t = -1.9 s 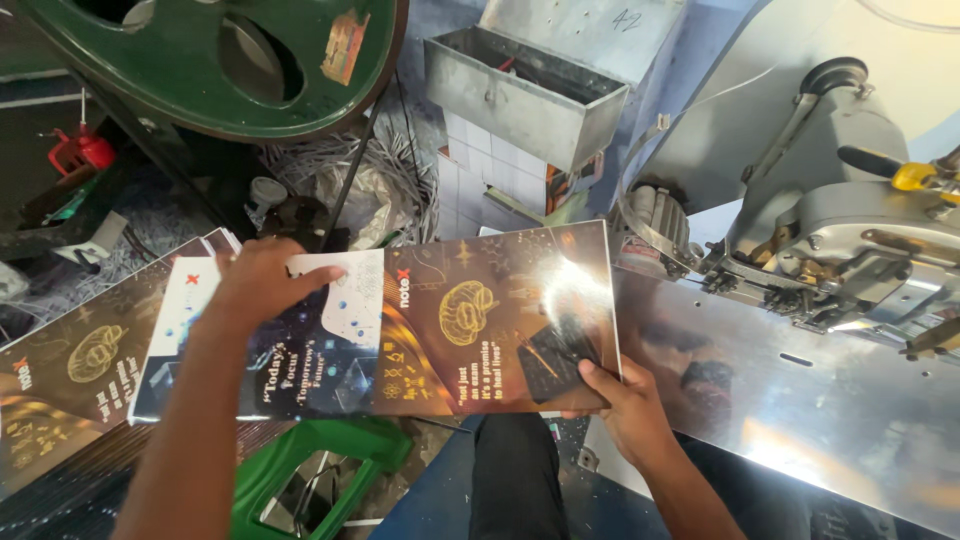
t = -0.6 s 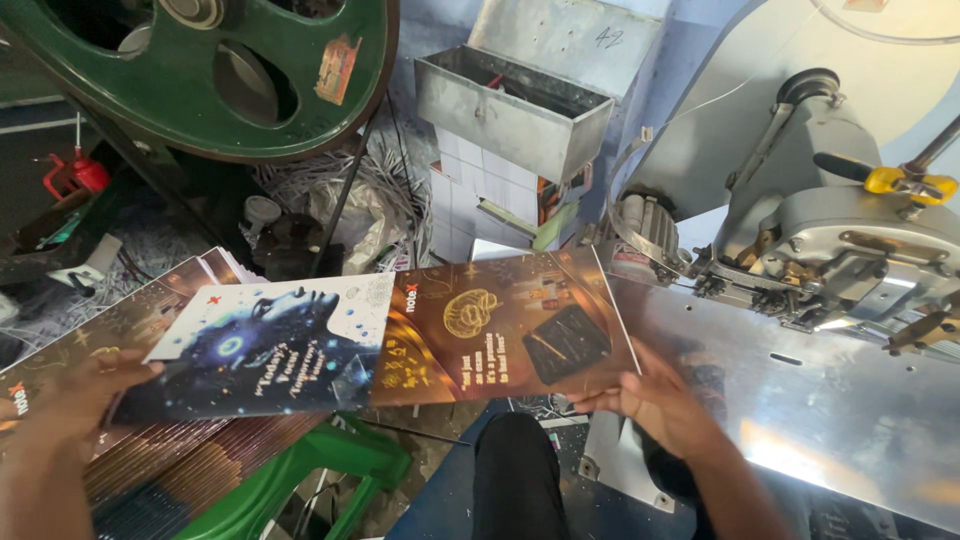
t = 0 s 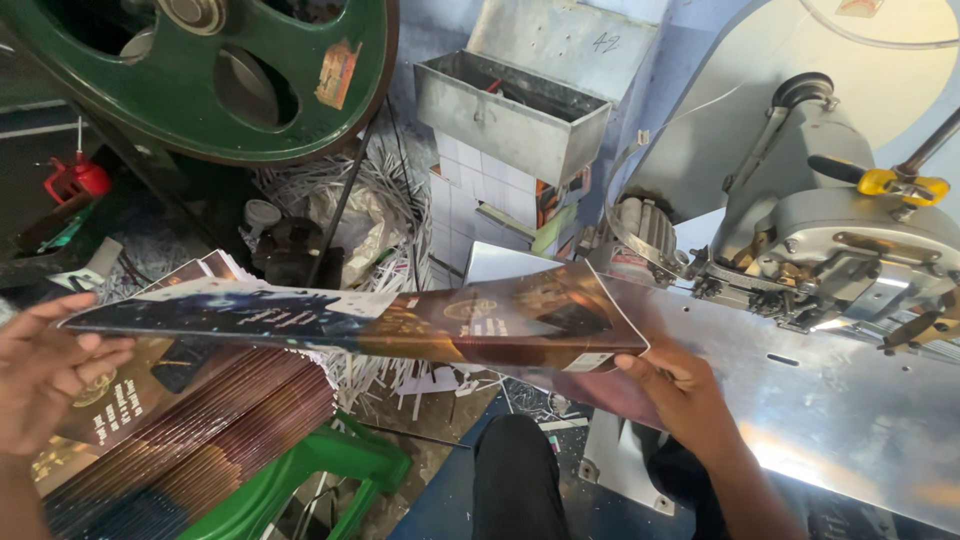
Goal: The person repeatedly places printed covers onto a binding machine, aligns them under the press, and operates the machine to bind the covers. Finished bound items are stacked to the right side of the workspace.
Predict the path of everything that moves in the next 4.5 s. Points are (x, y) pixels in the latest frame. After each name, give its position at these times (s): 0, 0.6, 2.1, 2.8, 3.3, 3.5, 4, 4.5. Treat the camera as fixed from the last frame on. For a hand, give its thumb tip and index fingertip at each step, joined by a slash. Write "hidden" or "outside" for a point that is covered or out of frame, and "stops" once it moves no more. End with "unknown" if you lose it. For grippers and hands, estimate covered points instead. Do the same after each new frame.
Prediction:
long blue and brown printed booklet: (375, 318) (369, 283) (521, 326) (566, 340) (588, 348) stops
left hand: (77, 335)/(84, 307) (102, 217)/(80, 198) (381, 226)/(384, 209) (417, 243)/(420, 225) (435, 249)/(437, 231) (436, 249)/(438, 231) stops
right hand: (627, 365)/(625, 368) (603, 364)/(611, 377) (730, 332)/(730, 350) (795, 351)/(794, 373) (819, 372)/(847, 332) (819, 378)/(834, 336) (816, 383)/(831, 339) (824, 387)/(837, 343)

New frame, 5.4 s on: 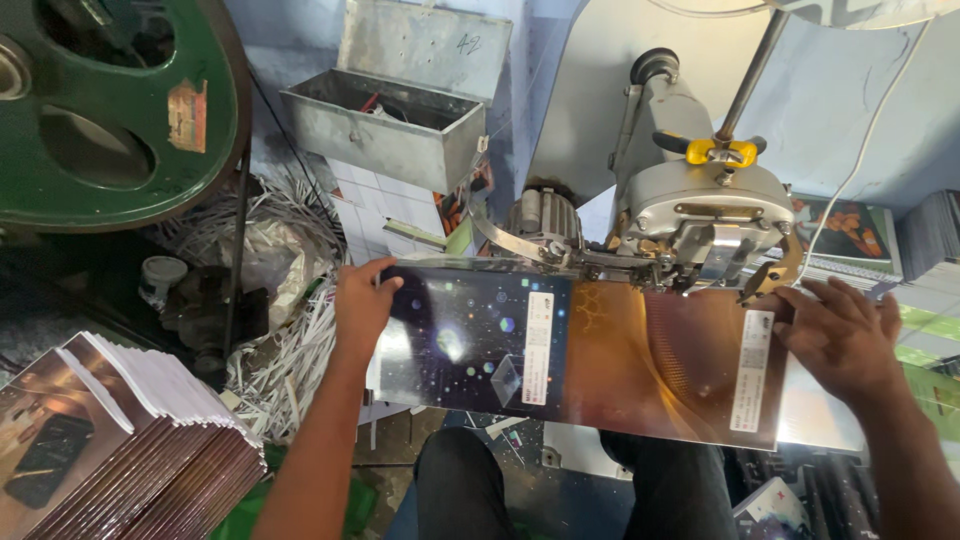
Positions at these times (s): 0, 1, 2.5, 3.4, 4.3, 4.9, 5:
long blue and brown printed booklet: (569, 349) (624, 356) (700, 363) (761, 368) (809, 380) (853, 383) (857, 383)
left hand: (400, 283)/(389, 258) (449, 287)/(440, 261) (508, 303)/(511, 291) (557, 311)/(560, 295) (593, 321)/(606, 302) (628, 324)/(644, 306) (634, 324)/(648, 305)
right hand: (780, 338)/(787, 294) (846, 337)/(854, 299) (729, 317)/(732, 287) (717, 324)/(725, 286) (714, 328)/(725, 292) (716, 333)/(730, 296) (722, 333)/(732, 296)

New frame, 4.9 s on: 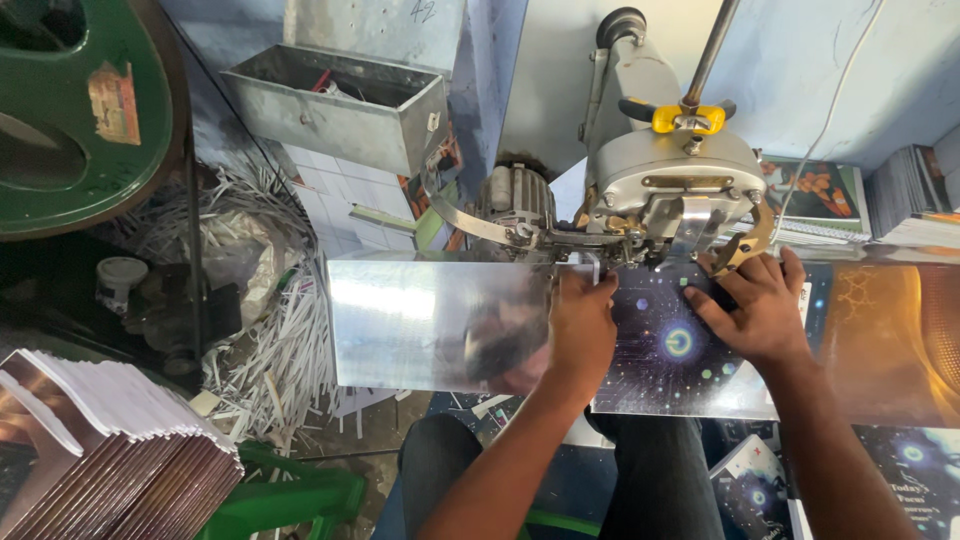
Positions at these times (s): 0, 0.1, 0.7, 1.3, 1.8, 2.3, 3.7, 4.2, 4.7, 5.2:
long blue and brown printed booklet: (826, 343) (830, 342) (843, 339) (859, 335) (944, 351) outside outside outside outside hidden
left hand: (603, 299)/(618, 279) (609, 299)/(622, 278) (614, 300)/(626, 279) (614, 307)/(623, 278) (619, 315)/(620, 281) (620, 317)/(620, 281) (619, 318)/(620, 282) (596, 328)/(600, 305) (527, 320)/(523, 317) (425, 323)/(420, 302)
right hand: (691, 301)/(703, 263) (697, 302)/(705, 263) (703, 304)/(709, 262) (815, 330)/(788, 252) (906, 333)/(908, 290) outside (937, 495)/outside (845, 359)/(869, 317) (628, 328)/(621, 297) (474, 330)/(449, 297)

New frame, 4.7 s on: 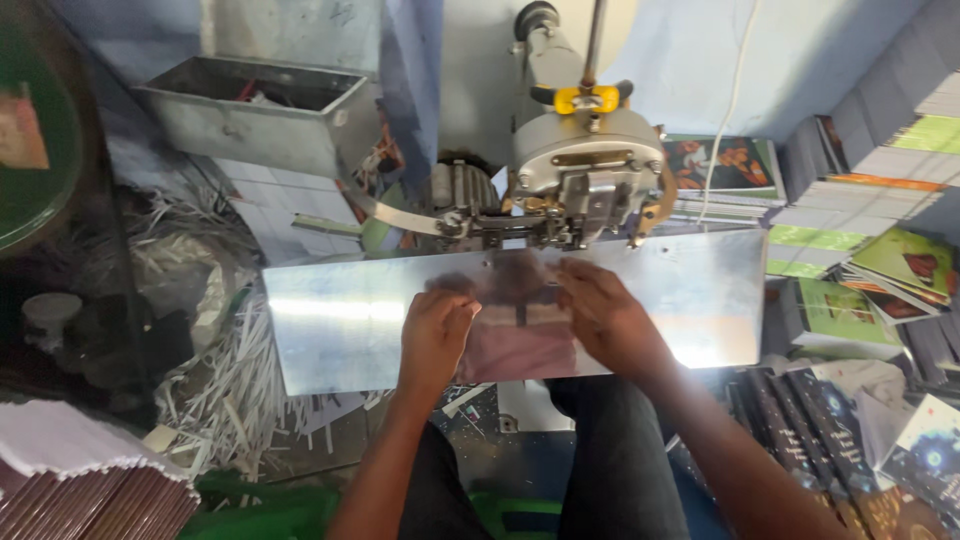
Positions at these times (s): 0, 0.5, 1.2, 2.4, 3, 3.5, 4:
long blue and brown printed booklet: outside outside outside outside outside outside (4, 502)
left hand: (473, 309)/(469, 307) (373, 323)/(365, 303) (136, 423)/(111, 408) (80, 470)/(45, 457) (274, 411)/(231, 378) (159, 364)/(104, 347) (154, 369)/(106, 358)
right hand: (567, 306)/(557, 277) (423, 325)/(394, 295) (357, 299)/(345, 248) (357, 297)/(350, 250) (270, 364)/(260, 366) (278, 377)/(266, 355) (276, 386)/(266, 372)

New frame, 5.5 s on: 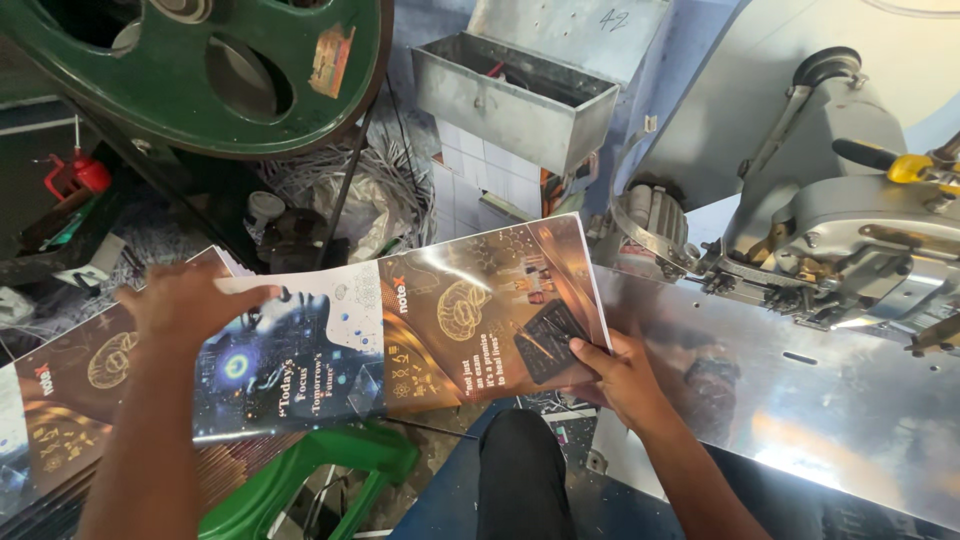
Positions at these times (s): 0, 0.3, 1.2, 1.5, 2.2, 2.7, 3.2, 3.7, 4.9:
long blue and brown printed booklet: (382, 337) (382, 339) (388, 324) (385, 321) (363, 316) (366, 273) (399, 249) (381, 230) (501, 316)
left hand: (270, 297)/(224, 280) (221, 287)/(188, 274) (104, 400)/(96, 363) (142, 394)/(135, 389) (102, 354)/(84, 350) (130, 180)/(122, 165) (207, 114)/(203, 98) (167, 111)/(162, 97) (373, 215)/(375, 207)
right hand: (577, 345)/(569, 336) (577, 345)/(568, 334) (589, 327)/(579, 321) (590, 323)/(576, 313) (603, 370)/(589, 351) (615, 350)/(601, 339) (620, 325)/(614, 335) (620, 303)/(612, 297) (710, 324)/(722, 347)

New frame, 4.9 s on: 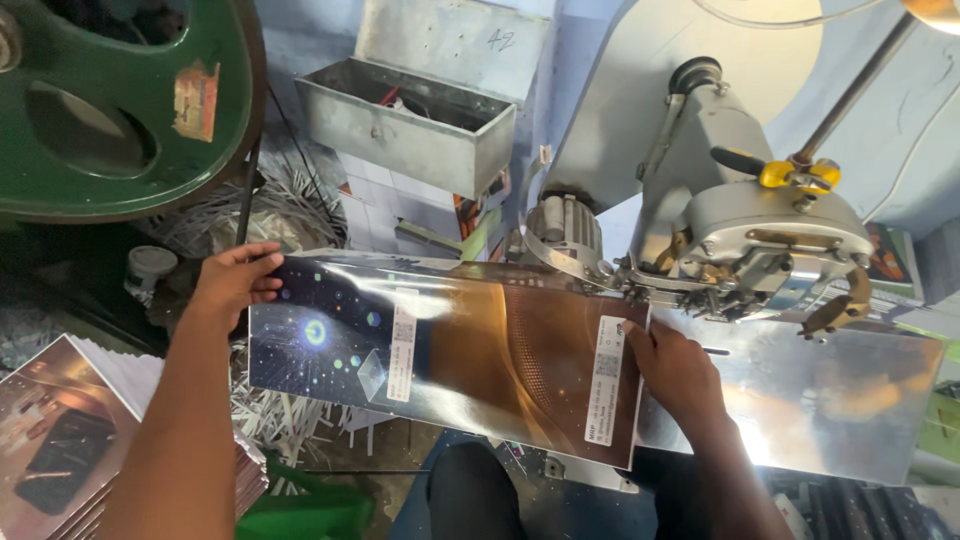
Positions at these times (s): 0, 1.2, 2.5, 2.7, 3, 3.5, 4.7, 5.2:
long blue and brown printed booklet: (432, 348) (513, 364) (536, 369) (551, 374) (570, 373) (591, 376) (625, 383) (661, 388)
left hand: (277, 260)/(278, 250) (351, 273)/(350, 263) (374, 280)/(370, 267) (387, 286)/(378, 275) (409, 288)/(397, 273) (429, 294)/(415, 275) (462, 299)/(446, 279) (496, 304)/(479, 285)
right hand: (630, 325)/(645, 343) (724, 352)/(774, 333) (750, 362)/(764, 323) (767, 365)/(777, 328) (790, 368)/(797, 328) (812, 369)/(829, 329) (850, 374)/(861, 331) (898, 377)/(908, 344)

